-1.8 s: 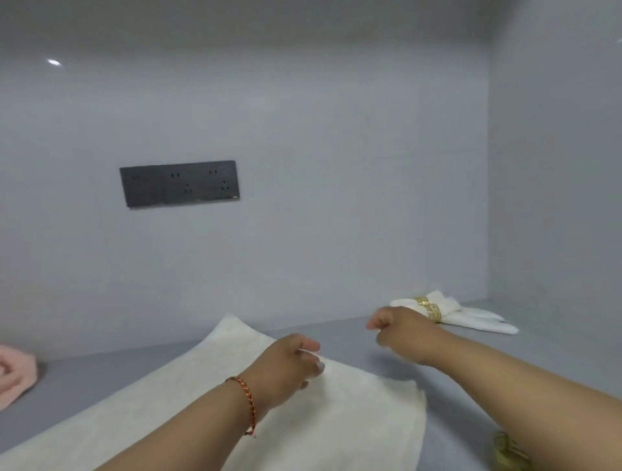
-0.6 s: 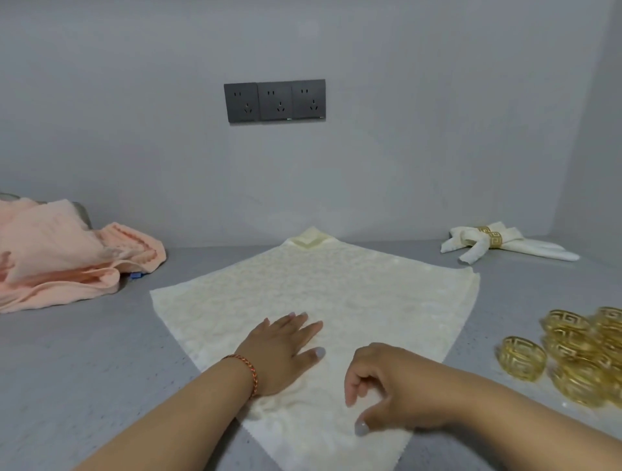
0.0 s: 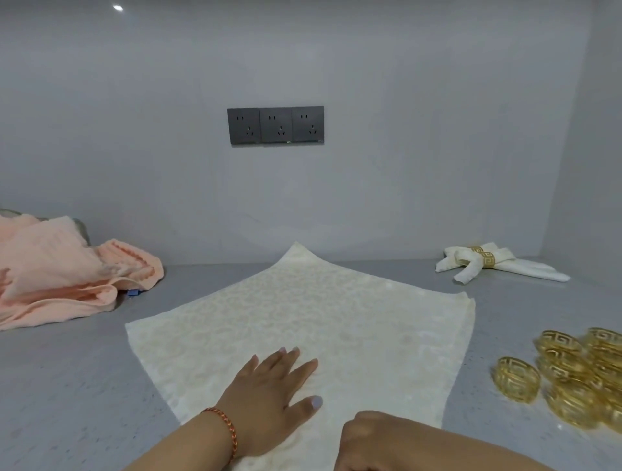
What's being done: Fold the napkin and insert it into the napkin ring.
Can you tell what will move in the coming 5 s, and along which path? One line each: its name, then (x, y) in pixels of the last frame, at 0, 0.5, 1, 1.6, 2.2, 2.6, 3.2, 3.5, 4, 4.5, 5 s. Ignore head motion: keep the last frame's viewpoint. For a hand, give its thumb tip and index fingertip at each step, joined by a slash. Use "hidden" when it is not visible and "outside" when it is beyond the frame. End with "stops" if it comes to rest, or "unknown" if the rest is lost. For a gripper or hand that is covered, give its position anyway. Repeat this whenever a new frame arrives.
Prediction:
cream patterned cloth napkin: (306, 345) (310, 355) (310, 352) (304, 325) (302, 324) (307, 324) (306, 319) (305, 321) (307, 320) (306, 317) (307, 322)
left hand: (320, 400)/(317, 354) (309, 385)/(270, 396) (297, 366)/(257, 381) (273, 283)/(265, 287) (266, 280)/(263, 277) (291, 274)/(278, 276) (285, 273)/(289, 271) (283, 271)/(288, 275) (296, 277)/(289, 278) (285, 282)/(289, 281) (296, 286)/(293, 280)
right hand: (328, 424)/(311, 415) (344, 337)/(357, 352) (363, 346)/(415, 355) (330, 276)/(341, 275) (322, 270)/(330, 270) (311, 270)/(326, 265) (324, 269)/(313, 268) (319, 270)/(312, 274) (307, 279)/(312, 276) (324, 277)/(321, 276) (310, 283)/(311, 276)

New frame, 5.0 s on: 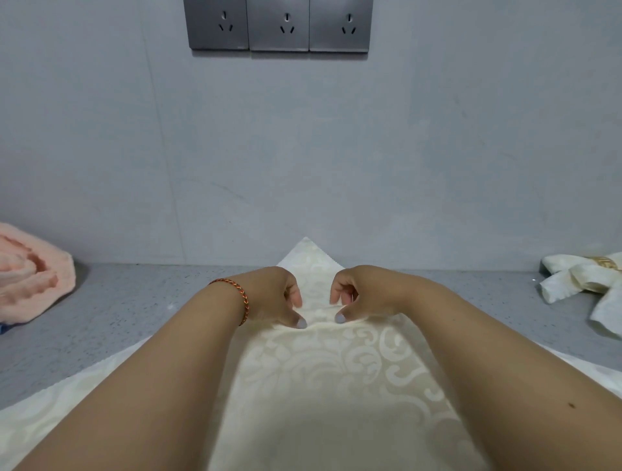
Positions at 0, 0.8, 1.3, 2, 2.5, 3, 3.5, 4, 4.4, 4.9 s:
cream patterned cloth napkin: (326, 398) (328, 408) (326, 410) (328, 433) (329, 432) (330, 446) (334, 454) (337, 458) outside (340, 455)
left hand: (306, 324)/(299, 309) (310, 338)/(300, 336) (300, 347)/(283, 329) (263, 336)/(288, 347) (293, 366)/(289, 354) (267, 367)/(278, 381) (292, 402)/(280, 407) (283, 410)/(280, 404) (272, 422)/(270, 446) (295, 442)/(290, 405)
right hand: (332, 318)/(333, 304) (346, 328)/(343, 329) (345, 341)/(342, 323) (382, 330)/(362, 346) (361, 365)/(353, 339) (393, 358)/(385, 372) (376, 390)/(387, 393) (396, 391)/(394, 399) (408, 412)/(421, 430) (394, 432)/(384, 406)

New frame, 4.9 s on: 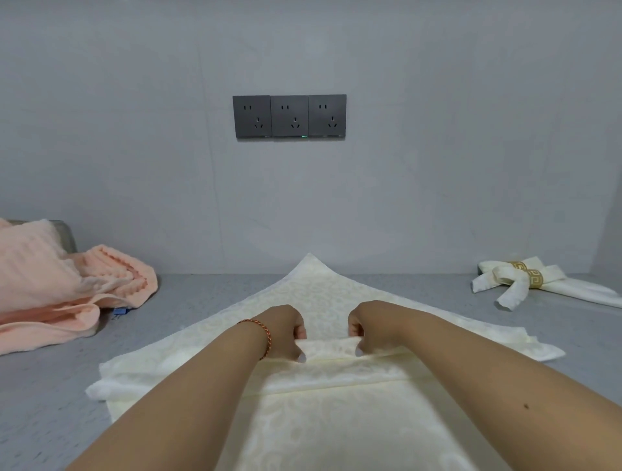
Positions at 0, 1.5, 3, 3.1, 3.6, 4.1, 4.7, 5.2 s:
cream patterned cloth napkin: (328, 362) (337, 382) (344, 379) (344, 378) (318, 382) (292, 387) (268, 388) (262, 394)
left hand: (305, 355)/(302, 340) (284, 378)/(300, 380) (348, 413)/(334, 363) (347, 413)/(338, 365) (316, 413)/(312, 368) (266, 372)/(256, 395) (247, 398)/(235, 382) (220, 371)/(240, 392)
right hand: (356, 349)/(352, 339) (396, 375)/(390, 379) (369, 398)/(367, 351) (373, 387)/(369, 346) (322, 405)/(324, 358) (306, 402)/(310, 373) (273, 371)/(281, 405) (272, 389)/(271, 393)

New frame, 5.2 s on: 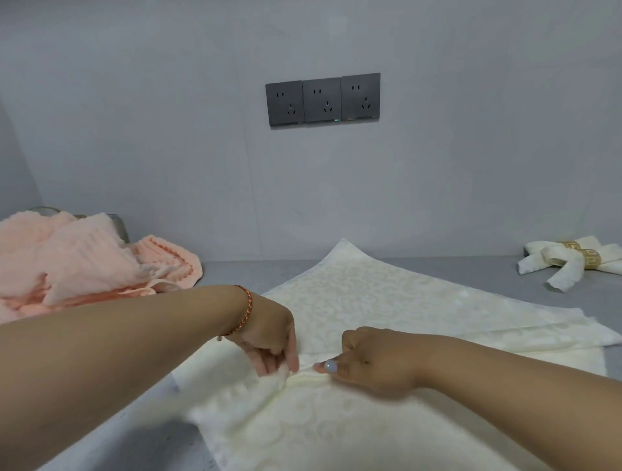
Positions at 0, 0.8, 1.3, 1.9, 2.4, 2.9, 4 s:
cream patterned cloth napkin: (311, 369) (371, 352) (395, 360) (401, 363) (411, 369) (420, 366) (409, 365)
left hand: (271, 348)/(290, 367) (354, 327)/(350, 339) (367, 353)/(358, 352) (370, 362)/(384, 363) (386, 386)/(404, 342) (391, 386)/(408, 346) (391, 352)/(381, 357)
right hand: (323, 363)/(319, 369) (358, 342)/(357, 343) (406, 355)/(412, 355) (392, 347)/(407, 351) (408, 355)/(425, 360) (446, 345)/(461, 340) (428, 345)/(440, 346)

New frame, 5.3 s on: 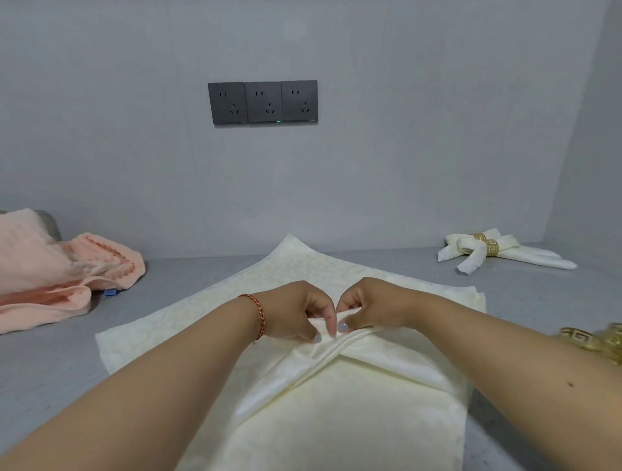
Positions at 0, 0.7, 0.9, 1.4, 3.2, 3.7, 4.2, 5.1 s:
cream patterned cloth napkin: (330, 348) (350, 346) (364, 357) (349, 339) (356, 380) (366, 393) (366, 395) (367, 366)
gold napkin ring: (536, 390) (536, 390) (538, 386) (530, 338) (437, 364) (445, 372) (436, 377) (416, 346)
left hand: (318, 335)/(333, 333) (347, 341)/(358, 333) (362, 352)/(376, 346) (343, 336)/(367, 320) (347, 394)/(397, 359) (348, 410)/(399, 381) (344, 401)/(407, 381) (355, 363)/(397, 343)
right hand: (337, 327)/(338, 324) (484, 317)/(473, 302) (539, 397)/(502, 353) (524, 368)/(512, 323) (429, 391)/(442, 353) (436, 401)/(440, 356) (429, 407)/(424, 352) (423, 340)/(419, 317)

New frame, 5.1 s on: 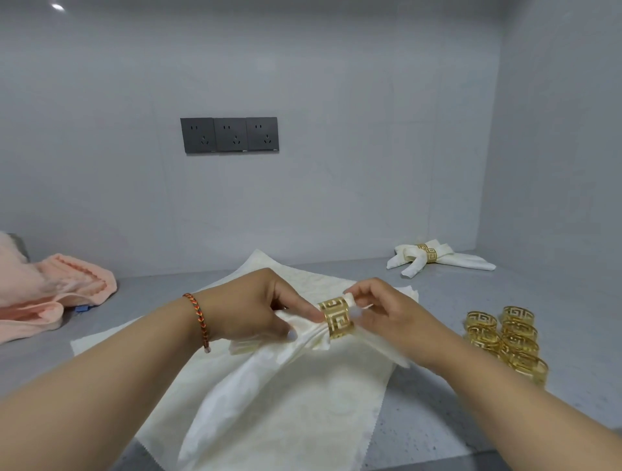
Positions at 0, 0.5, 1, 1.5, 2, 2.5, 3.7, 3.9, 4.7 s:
cream patterned cloth napkin: (301, 335) (306, 326) (306, 330) (308, 340) (310, 328) (304, 321) (297, 314) (298, 316) (302, 322)
gold napkin ring: (336, 318) (344, 307) (348, 304) (347, 321) (340, 314) (333, 309) (312, 306) (312, 310) (307, 314)
left hand: (293, 335)/(324, 317) (287, 332)/(318, 313) (293, 331)/(327, 315) (295, 335)/(343, 333) (300, 333)/(313, 330) (293, 331)/(315, 295) (309, 310)/(307, 286) (312, 331)/(305, 302) (310, 329)/(307, 308)
right hand: (339, 310)/(341, 297) (363, 292)/(374, 311) (340, 346)/(340, 289) (333, 346)/(332, 312) (343, 304)/(342, 311) (342, 307)/(338, 308) (352, 291)/(348, 294) (353, 296)/(347, 297) (339, 300)/(338, 308)

